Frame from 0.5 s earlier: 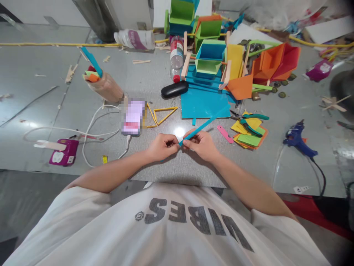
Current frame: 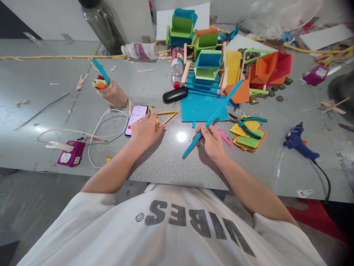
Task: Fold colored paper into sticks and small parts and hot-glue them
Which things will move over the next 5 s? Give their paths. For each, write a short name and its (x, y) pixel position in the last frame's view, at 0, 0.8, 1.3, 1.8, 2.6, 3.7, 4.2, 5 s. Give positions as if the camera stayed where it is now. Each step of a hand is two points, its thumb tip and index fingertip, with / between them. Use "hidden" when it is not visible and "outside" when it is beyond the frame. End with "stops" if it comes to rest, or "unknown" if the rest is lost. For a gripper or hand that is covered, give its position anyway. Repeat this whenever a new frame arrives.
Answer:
long blue paper stick: (212, 120) (207, 111) (218, 111) (209, 108) (194, 148) (190, 133) (187, 132) (201, 132)
yellow triangular stick frame: (161, 117) (185, 121) (192, 130) (171, 114) (161, 118) (176, 128) stops
blue paper sheet: (204, 108) (204, 108) (204, 108) (204, 108) (204, 108) (213, 103) (212, 102) (213, 99)
left hand: (163, 126)/(158, 120) (175, 133)/(174, 134) (179, 138)/(180, 137) (168, 127)/(168, 128) (172, 130)/(173, 124) (194, 97)/(194, 99) (192, 98)/(193, 100) (190, 91)/(193, 93)
right hand: (200, 123)/(197, 133) (198, 128)/(196, 129) (194, 131)/(195, 134) (208, 120)/(209, 122) (189, 141)/(189, 135) (189, 127)/(190, 118) (181, 163)/(184, 154) (196, 181)/(192, 176)

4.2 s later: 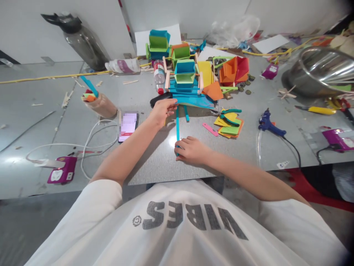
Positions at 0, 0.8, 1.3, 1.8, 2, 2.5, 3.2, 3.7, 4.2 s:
long blue paper stick: (178, 130) (188, 126) (181, 117) hidden hidden hidden hidden hidden hidden
yellow triangular stick frame: (165, 122) (165, 122) (165, 122) (165, 122) (165, 122) (166, 119) (162, 114) (159, 114) (159, 114)
left hand: (176, 100)/(177, 102) (173, 94)/(176, 95) (175, 99)/(177, 102) (178, 104)/(178, 103) (174, 102)/(173, 97) (168, 131)/(165, 122) (158, 125)/(161, 121) (194, 139)/(194, 134) (239, 136)/(224, 123)
right hand: (176, 160)/(178, 151) (191, 169)/(187, 166) (182, 141)/(179, 139) (176, 126)/(178, 124) (179, 137)/(181, 136) (176, 133)/(175, 133) (170, 124)/(169, 125) (239, 128)/(244, 121) (230, 123)/(231, 123)

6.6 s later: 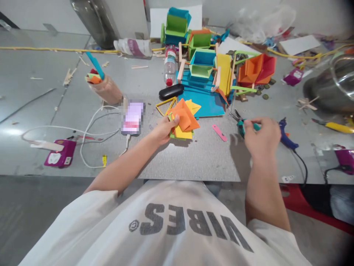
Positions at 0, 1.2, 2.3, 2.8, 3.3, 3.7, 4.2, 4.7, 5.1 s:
folded orange paper piece: (185, 117) (194, 121) (203, 115) hidden hidden hidden hidden (203, 123) (197, 120)
left hand: (182, 115)/(184, 115) (182, 122)/(188, 113) (179, 126)/(181, 112) (189, 129)/(190, 114) (191, 130)/(191, 121) (188, 126)/(190, 115) (186, 124)/(185, 107) (189, 125)/(186, 107) (180, 115)/(180, 109)
right hand: (245, 124)/(248, 126) (195, 128)/(201, 131) (200, 117)/(205, 112) (185, 133)/(192, 123) (192, 126)/(194, 130) (190, 130)/(186, 126) (186, 133)/(186, 136) (187, 131)/(183, 131) (183, 138)/(180, 140)

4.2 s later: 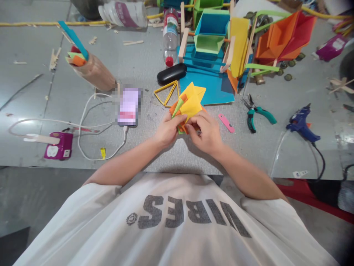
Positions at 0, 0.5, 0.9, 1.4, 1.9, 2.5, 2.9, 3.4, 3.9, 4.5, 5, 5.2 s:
stack of folded colored papers: (188, 106) (189, 105) (183, 105) (171, 97) (176, 101) (169, 98) (174, 105) (174, 107) (169, 102) (186, 114) (193, 114) (194, 114)
folded orange paper piece: hidden (207, 113) (201, 110) (190, 92) (193, 95) (188, 89) (191, 101) (201, 111) (224, 106) (218, 111) (217, 121) (216, 122)
left hand: (188, 114)/(187, 94) (191, 116)/(188, 93) (181, 104)/(181, 96) (160, 92)/(165, 81) (167, 97)/(173, 88) (155, 90)/(170, 85) (165, 95)/(180, 90) (166, 99)/(180, 93) (162, 94)/(171, 88) (186, 113)/(182, 106) (191, 121)/(187, 110) (192, 123)/(188, 111)
right hand: (188, 125)/(188, 128) (188, 122)/(185, 122) (184, 131)/(181, 132) (182, 130)/(184, 134) (175, 127)/(183, 131) (208, 105)/(200, 116) (184, 129)/(184, 120) (185, 132)/(186, 130) (202, 111)/(204, 108) (211, 113)/(221, 103) (215, 116)/(222, 111) (213, 120)/(212, 105)

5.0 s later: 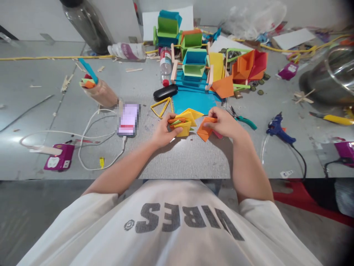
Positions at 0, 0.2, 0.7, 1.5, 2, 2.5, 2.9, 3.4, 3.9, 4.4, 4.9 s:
stack of folded colored papers: (184, 123) (184, 123) (185, 128) (179, 121) (178, 130) (177, 128) (177, 126) (183, 123) (185, 122) (190, 132) (236, 92)
folded orange paper piece: (206, 129) (203, 128) (198, 133) (183, 128) (178, 133) (177, 132) (178, 130) (183, 124) (185, 123) (190, 132) (236, 92)
left hand: (182, 129)/(179, 120) (183, 131)/(179, 121) (183, 137)/(185, 120) (177, 131)/(173, 115) (172, 118)/(170, 121) (168, 117)/(174, 117) (164, 119)/(176, 115) (183, 124)/(176, 121) (185, 124)/(176, 121) (187, 130)/(182, 118) (199, 117)/(201, 109)
right hand: (203, 124)/(209, 120) (200, 127)/(199, 115) (192, 128)/(188, 125) (178, 130)/(187, 108) (173, 137)/(175, 120) (176, 136)/(175, 124) (178, 134)/(176, 128) (180, 128)/(183, 121) (181, 128)/(185, 121) (192, 135)/(189, 128) (228, 96)/(237, 91)

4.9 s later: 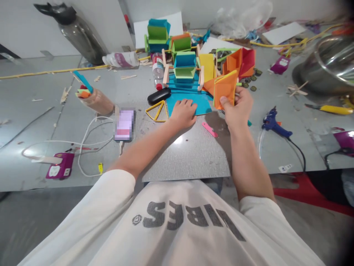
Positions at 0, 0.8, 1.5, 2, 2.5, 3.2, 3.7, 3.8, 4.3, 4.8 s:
stack of folded colored papers: (225, 90) (217, 95) (202, 117) (202, 109) (200, 107) (196, 104) (194, 104) stops
folded orange paper piece: (226, 90) (218, 94) (203, 116) (203, 108) (200, 107) (196, 105) (194, 106) (195, 107) (212, 107) (177, 139)
left hand: (193, 117)/(195, 110) (189, 117)/(192, 115) (189, 104)/(188, 107) (187, 100)/(186, 104) (190, 112)/(195, 101) (191, 111)/(193, 107) (193, 113)/(194, 107) (195, 115)/(194, 107) (199, 119)/(201, 99) unknown
right hand: (218, 94)/(227, 89) (214, 98)/(219, 93) (200, 120)/(201, 113) (199, 111)/(202, 109) unknown

